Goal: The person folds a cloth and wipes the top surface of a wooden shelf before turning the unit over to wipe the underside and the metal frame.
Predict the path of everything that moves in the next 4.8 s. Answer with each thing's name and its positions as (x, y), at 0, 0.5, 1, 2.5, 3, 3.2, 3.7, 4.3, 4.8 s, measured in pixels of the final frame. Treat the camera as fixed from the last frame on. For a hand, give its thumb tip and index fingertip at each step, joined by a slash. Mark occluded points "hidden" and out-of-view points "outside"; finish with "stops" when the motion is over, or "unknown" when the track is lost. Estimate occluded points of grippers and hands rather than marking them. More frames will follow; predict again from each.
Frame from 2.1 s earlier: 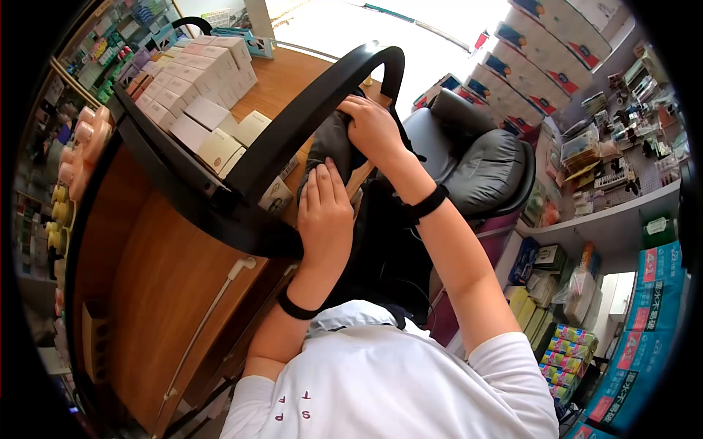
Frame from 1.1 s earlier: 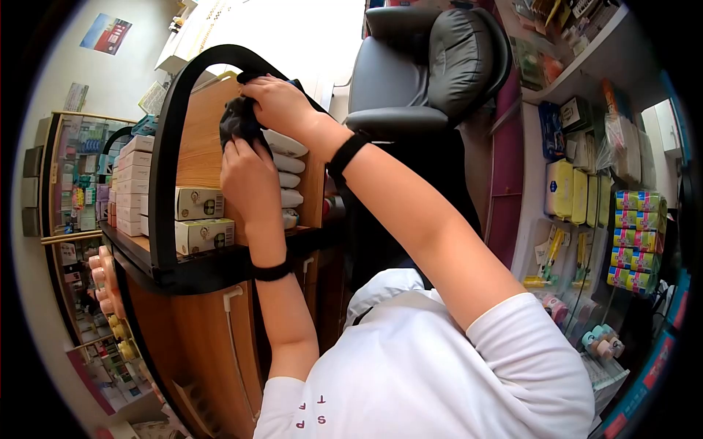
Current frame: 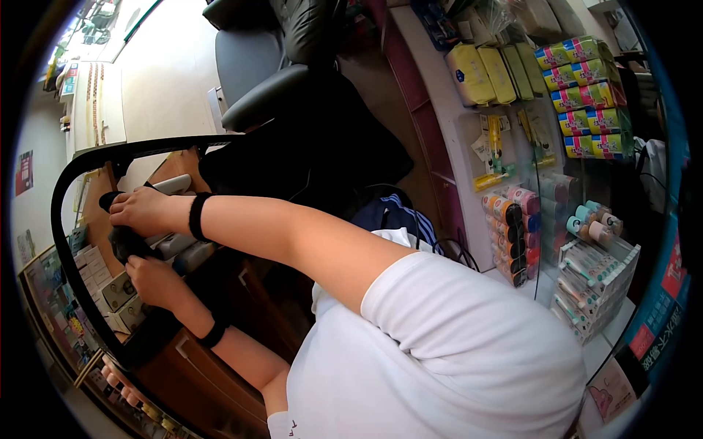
gray and blue cloth: (126, 239) (135, 259) (176, 350) (219, 400) (249, 417) (241, 421) (213, 386) (219, 390) (243, 418)
left hand: (141, 253)/(138, 259) (160, 277)/(145, 276) (200, 377)/(186, 376) (242, 412)/(232, 412) (267, 426)/(261, 427) (266, 426)/(256, 426) (243, 410)/(232, 406) (257, 420)/(250, 419) (262, 430)/(257, 430)
right hand: (128, 227)/(117, 223) (139, 236)/(115, 235) (177, 317)/(149, 323) (209, 385)/(199, 390) (244, 408)/(234, 414) (243, 420)/(225, 426) outside outside (228, 401)/(225, 412)

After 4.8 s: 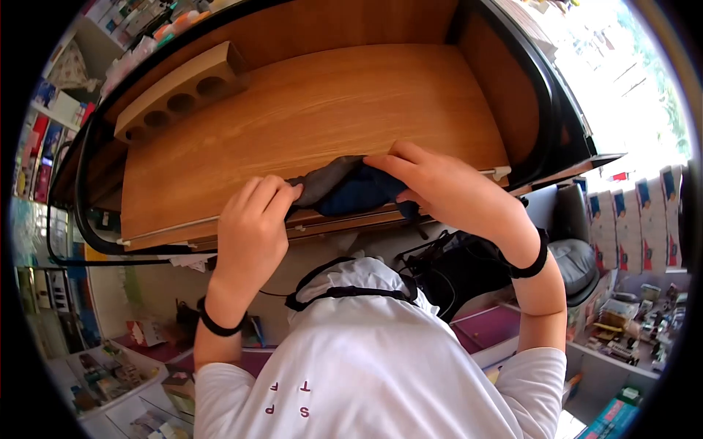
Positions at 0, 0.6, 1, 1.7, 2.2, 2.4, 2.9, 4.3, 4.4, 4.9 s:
gray and blue cloth: (346, 187) (256, 151) (285, 124) (403, 132) (418, 152) (411, 132) (405, 127) (286, 159) (263, 163) (304, 128)
left hand: (281, 201)/(291, 193) (223, 187)/(227, 169) (299, 173)/(276, 141) (423, 201)/(397, 147) (409, 188)/(402, 171) (403, 186)/(398, 155) (418, 179)/(392, 148) (254, 173)/(244, 180) (238, 171)/(227, 182) (308, 154)/(269, 149)
right hand: (409, 189)/(374, 158) (301, 153)/(263, 136) (302, 104)/(277, 100) (445, 132)/(403, 113) (462, 146)/(434, 134) (443, 111)/(420, 98) (446, 101)/(425, 95) (333, 134)/(307, 128) (307, 133)/(285, 130) (359, 111)/(320, 98)

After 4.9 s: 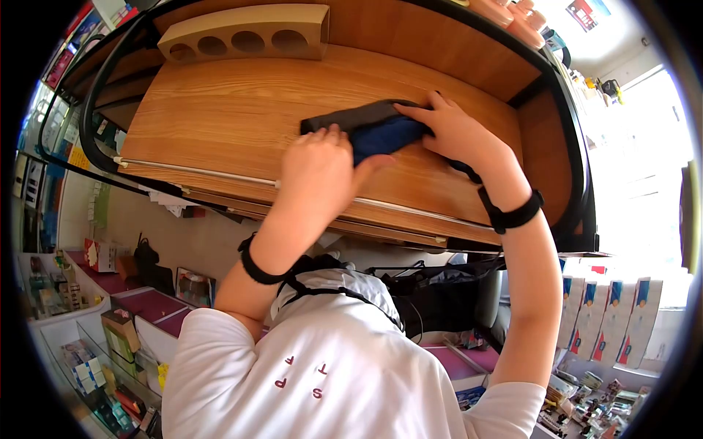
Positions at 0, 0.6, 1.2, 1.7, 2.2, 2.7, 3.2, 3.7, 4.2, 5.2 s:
gray and blue cloth: (376, 128) (439, 167) (396, 163) (273, 134) (192, 127) (194, 116) (196, 121) (194, 123) (199, 114) (200, 123)
left hand: (377, 156)/(336, 133) (468, 243)/(424, 205) (396, 167)/(338, 172) (242, 150)/(233, 144) (164, 148)/(161, 147) (178, 143)/(169, 138) (174, 147)/(169, 139) (167, 139)/(169, 137) (167, 135)/(173, 128) (161, 135)/(170, 136)
right hand: (429, 136)/(398, 106) (473, 161)/(443, 136) (453, 181)/(415, 139) (335, 130)/(300, 110) (238, 108)/(212, 99) (234, 97)/(213, 87) (235, 106)/(225, 87) (226, 113)/(219, 97) (240, 98)/(228, 77) (237, 103)/(243, 96)

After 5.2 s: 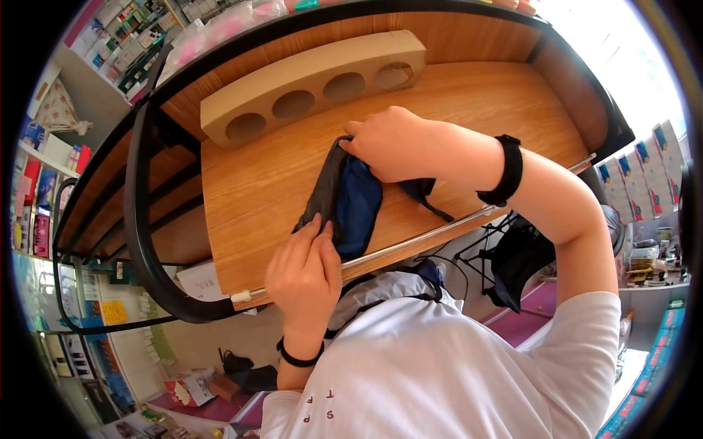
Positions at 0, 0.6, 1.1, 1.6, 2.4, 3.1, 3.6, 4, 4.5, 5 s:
gray and blue cloth: (350, 195) (354, 197) (340, 199) (407, 186) (543, 197) (529, 203) (566, 182) (596, 169) (592, 164) (566, 177)
left hand: (321, 232)/(323, 228) (325, 235)/(326, 231) (318, 233)/(318, 226) (374, 222)/(356, 211) (491, 209)/(509, 180) (502, 209)/(527, 190) (550, 188)/(567, 173) (576, 174)/(590, 159) (585, 168)/(594, 155) (563, 194)/(568, 178)
right hand: (373, 157)/(367, 148) (386, 166)/(356, 149) (360, 169)/(326, 168) (462, 172)/(448, 150) (564, 225)/(577, 192) (535, 215)/(542, 193) (569, 193)/(572, 175) (599, 181)/(605, 166) (591, 176)/(599, 159) (566, 185)/(570, 172)

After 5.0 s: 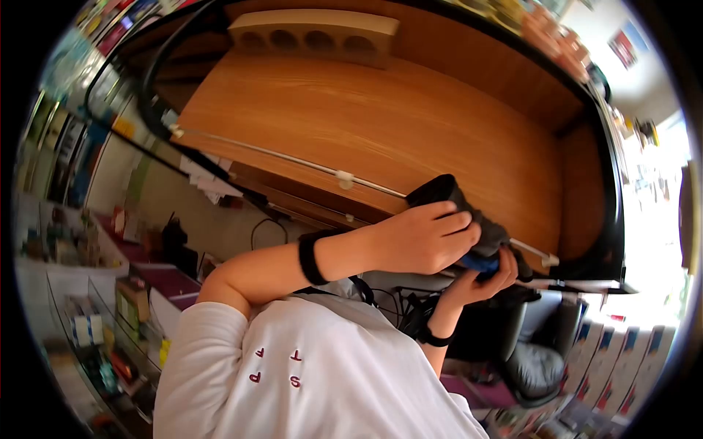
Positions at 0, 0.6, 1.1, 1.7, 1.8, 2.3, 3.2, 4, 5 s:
gray and blue cloth: (481, 236) (302, 198) (162, 128) (147, 122) (146, 123) (141, 110) (143, 114) (179, 55) (162, 134)
left hand: (451, 240)/(470, 228) (257, 210)/(271, 191) (157, 136)/(154, 127) (154, 147)/(145, 136) (154, 147)/(147, 135) (141, 133)/(140, 127) (146, 120)/(146, 109) (211, 38)/(216, 29) (169, 111)/(182, 100)
right hand: (483, 253)/(499, 244) (336, 221)/(330, 200) (172, 149)/(156, 128) (147, 121)/(140, 105) (147, 122)/(138, 104) (144, 105)/(142, 94) (142, 116)/(149, 108) (153, 69)/(154, 40) (165, 151)/(159, 142)

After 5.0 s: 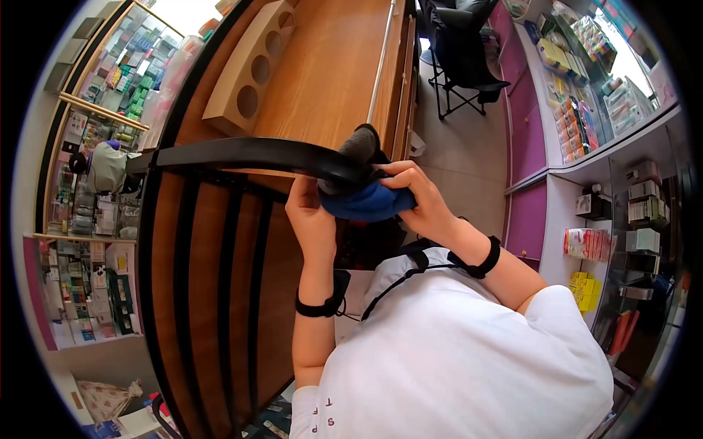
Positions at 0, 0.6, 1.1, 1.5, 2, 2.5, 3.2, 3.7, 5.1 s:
gray and blue cloth: (366, 195) (366, 205) (340, 196) (340, 198) (373, 210) (264, 258) (226, 223) (234, 219) (224, 251)
left hand: (331, 174)/(315, 153) (322, 202)/(325, 179) (297, 173)/(301, 157) (301, 194)/(297, 169) (352, 236)/(349, 217) (264, 291)/(245, 277) (229, 260)/(219, 245) (229, 248)/(223, 234) (230, 288)/(217, 274)
right hand: (390, 196)/(383, 180) (384, 206)/(378, 185) (365, 196)/(342, 190) (374, 194)/(346, 190) (404, 212)/(371, 198) (293, 240)/(262, 244) (243, 206)/(221, 187) (260, 218)/(239, 194) (248, 225)/(223, 223)

